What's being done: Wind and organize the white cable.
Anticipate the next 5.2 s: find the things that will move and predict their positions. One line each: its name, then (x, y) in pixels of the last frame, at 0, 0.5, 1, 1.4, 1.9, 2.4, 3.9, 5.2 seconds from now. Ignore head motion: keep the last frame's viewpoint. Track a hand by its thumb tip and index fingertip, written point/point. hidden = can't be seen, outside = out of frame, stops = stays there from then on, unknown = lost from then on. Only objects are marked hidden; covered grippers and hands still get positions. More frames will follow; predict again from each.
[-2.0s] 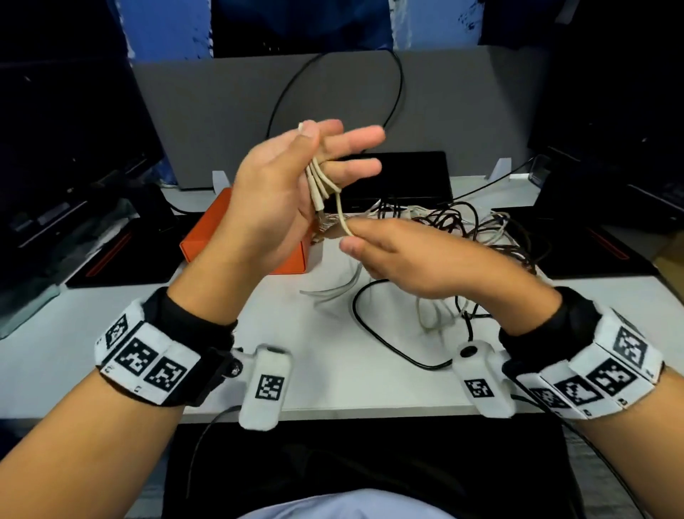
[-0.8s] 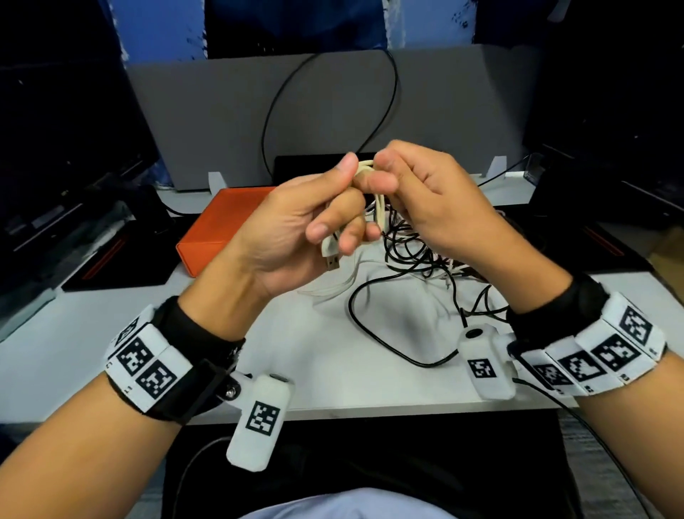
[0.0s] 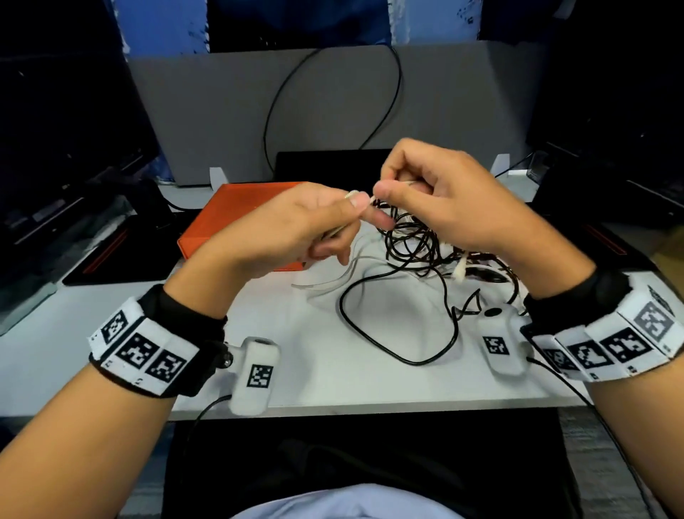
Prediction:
cream-white USB cable: (355, 205) (348, 176) (347, 193) (336, 235) (350, 222) (365, 223) (367, 210) (335, 190)
left hand: (366, 195)/(375, 251) (322, 140)/(362, 150) (359, 191)/(356, 233) (356, 185)/(351, 248) (359, 162)/(355, 205) (354, 209)/(347, 223) (375, 190)/(375, 186) (363, 164)/(334, 154)
right hand: (372, 187)/(389, 195) (359, 182)/(357, 216) (354, 216)/(364, 237) (343, 199)/(344, 239) (354, 184)/(371, 220) (363, 190)/(394, 220) (373, 175)/(382, 212) (371, 156)/(346, 178)

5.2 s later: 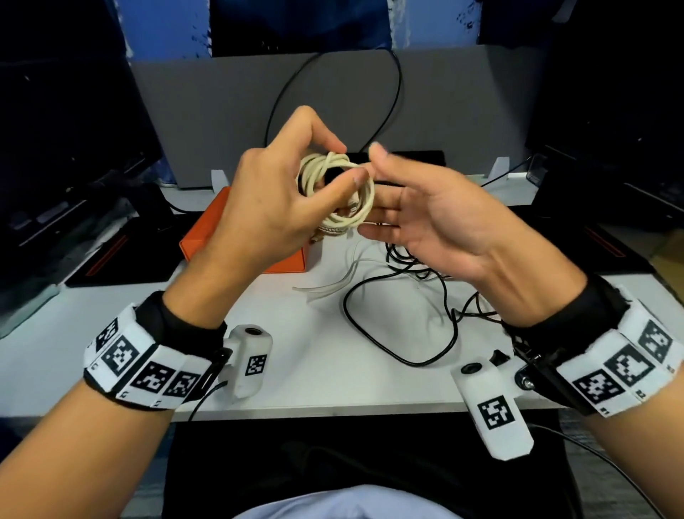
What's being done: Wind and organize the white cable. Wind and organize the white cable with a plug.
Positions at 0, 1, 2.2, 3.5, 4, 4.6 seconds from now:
cream-white USB cable: (336, 194) (339, 199) (351, 196) (357, 180) (361, 201) (338, 237)
left hand: (363, 168)/(335, 158) (350, 163)/(347, 177) (350, 196)/(339, 210) (354, 175)/(357, 193) (343, 188)/(341, 203) (335, 227)/(327, 230)
right hand: (371, 161)/(346, 181) (349, 208)/(363, 176) (383, 176)/(384, 183) (392, 161)/(391, 170) (387, 189)/(390, 191) (371, 309)/(351, 286)

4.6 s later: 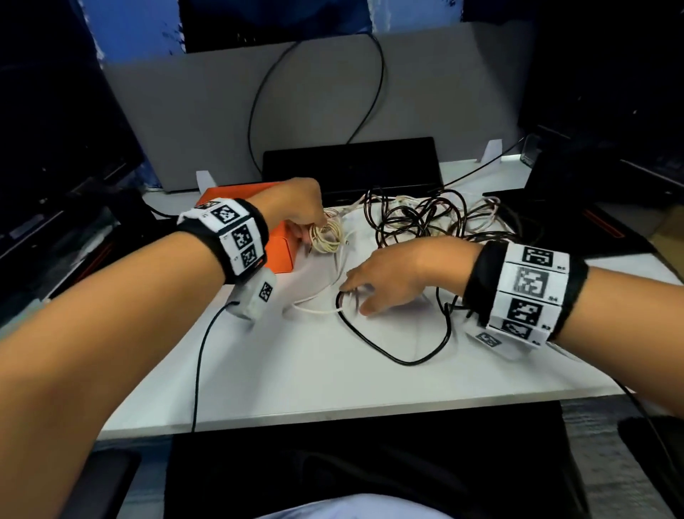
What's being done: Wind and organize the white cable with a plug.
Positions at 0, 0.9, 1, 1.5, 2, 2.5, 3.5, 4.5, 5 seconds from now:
white cable with charger plug: hidden hidden hidden hidden hidden hidden (475, 170) (439, 154) (398, 78)
tangle of black and white cables: (427, 225) (439, 235) (440, 234) (445, 234) (451, 238) (449, 223) (463, 219) (454, 241) (457, 233)
left hand: (322, 224)/(314, 227) (393, 273)/(384, 246) (392, 272)/(388, 244) (401, 266)/(401, 242) (404, 273)/(409, 236) (416, 266)/(411, 234) (424, 245)/(401, 253) (436, 144)/(435, 133) (309, 7)/(312, 2)
right hand: (360, 307)/(340, 284) (454, 198)/(447, 204) (457, 217)/(445, 212) (453, 163)/(452, 184) (452, 230)/(442, 219) (463, 179)/(458, 181) (468, 171)/(494, 164) (448, 202)/(439, 188) (491, 159)/(490, 147)

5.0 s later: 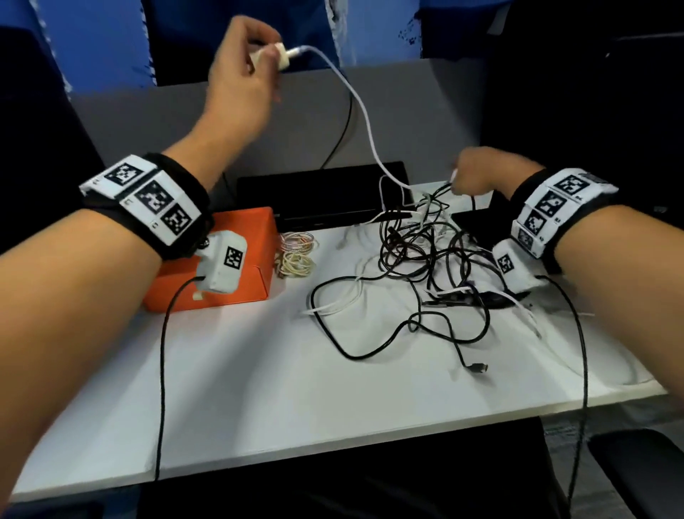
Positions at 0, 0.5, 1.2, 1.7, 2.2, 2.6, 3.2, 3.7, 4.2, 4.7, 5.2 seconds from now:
white cable with charger plug: (361, 112) (327, 104) (351, 129) (298, 77) (302, 96) (337, 121) (312, 229) (301, 250) (268, 219) (267, 228) (235, 156)
left hand: (271, 50)/(274, 45) (195, 73)/(208, 67) (347, 88)/(348, 130) (123, 17)/(153, 29) (258, 56)/(273, 97) (295, 151)/(307, 192) (309, 218)/(316, 245) (307, 217)/(312, 255) (249, 189)/(283, 187) (245, 175)/(262, 163) (180, 139)/(214, 150)
right hand: (454, 184)/(453, 173) (454, 156)/(447, 170) (348, 114)/(351, 115) (452, 169)/(461, 185) (369, 134)/(382, 44) (397, 167)/(405, 189) (321, 218)/(328, 221) (331, 207)/(339, 221) (322, 220)/(292, 191) (317, 260)/(348, 279) (348, 218)/(350, 234)

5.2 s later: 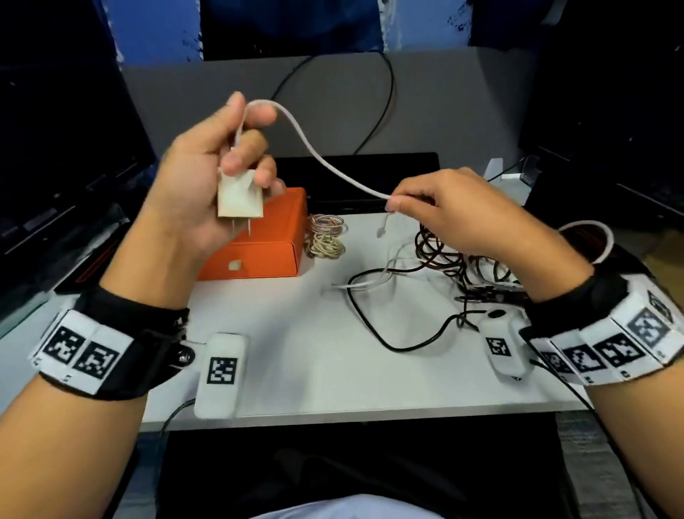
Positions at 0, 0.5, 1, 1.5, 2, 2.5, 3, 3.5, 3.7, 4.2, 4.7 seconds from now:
white cable with charger plug: (294, 128) (315, 149) (345, 165) (331, 193) (348, 221) (334, 163) (322, 147) (344, 218) (349, 217) (326, 189) (316, 190)
left hand: (246, 107)/(279, 120) (265, 124)/(281, 133) (316, 154)/(341, 175) (340, 194)/(357, 182) (352, 211)/(357, 245) (316, 161)/(364, 179) (335, 169)/(346, 153) (353, 215)/(373, 230) (365, 202)/(378, 242) (321, 160)/(368, 157) (329, 192)/(334, 210)
right hand: (392, 199)/(391, 215) (385, 272)/(384, 290) (372, 176)/(347, 186) (345, 264)/(356, 273) (365, 193)/(380, 225) (383, 153)/(368, 176) (339, 258)/(362, 275) (361, 184)/(368, 206) (365, 186)/(371, 211) (375, 185)/(381, 199) (354, 247)/(369, 252)

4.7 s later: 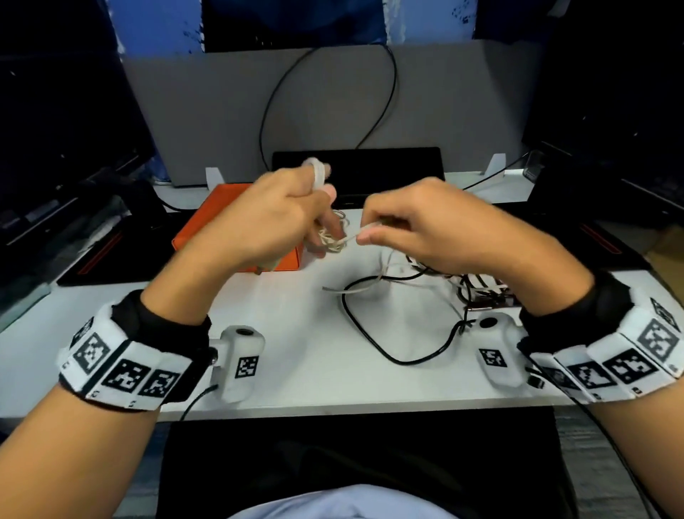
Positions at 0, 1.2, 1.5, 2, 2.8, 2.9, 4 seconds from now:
white cable with charger plug: (318, 182) (348, 219) (298, 153) (328, 219) (354, 195) (358, 196) (386, 161)
left hand: (331, 184)/(336, 203) (354, 185)/(353, 229) (270, 96)/(342, 109) (352, 186)/(365, 240) (349, 142)/(365, 191) (357, 141)/(370, 192) (327, 205)/(335, 199)
right hand: (356, 239)/(370, 245) (360, 164)/(356, 196) (367, 186)/(351, 196) (364, 187)/(370, 179) (380, 137)/(363, 189) (379, 138)/(366, 190) (418, 113)/(419, 161)

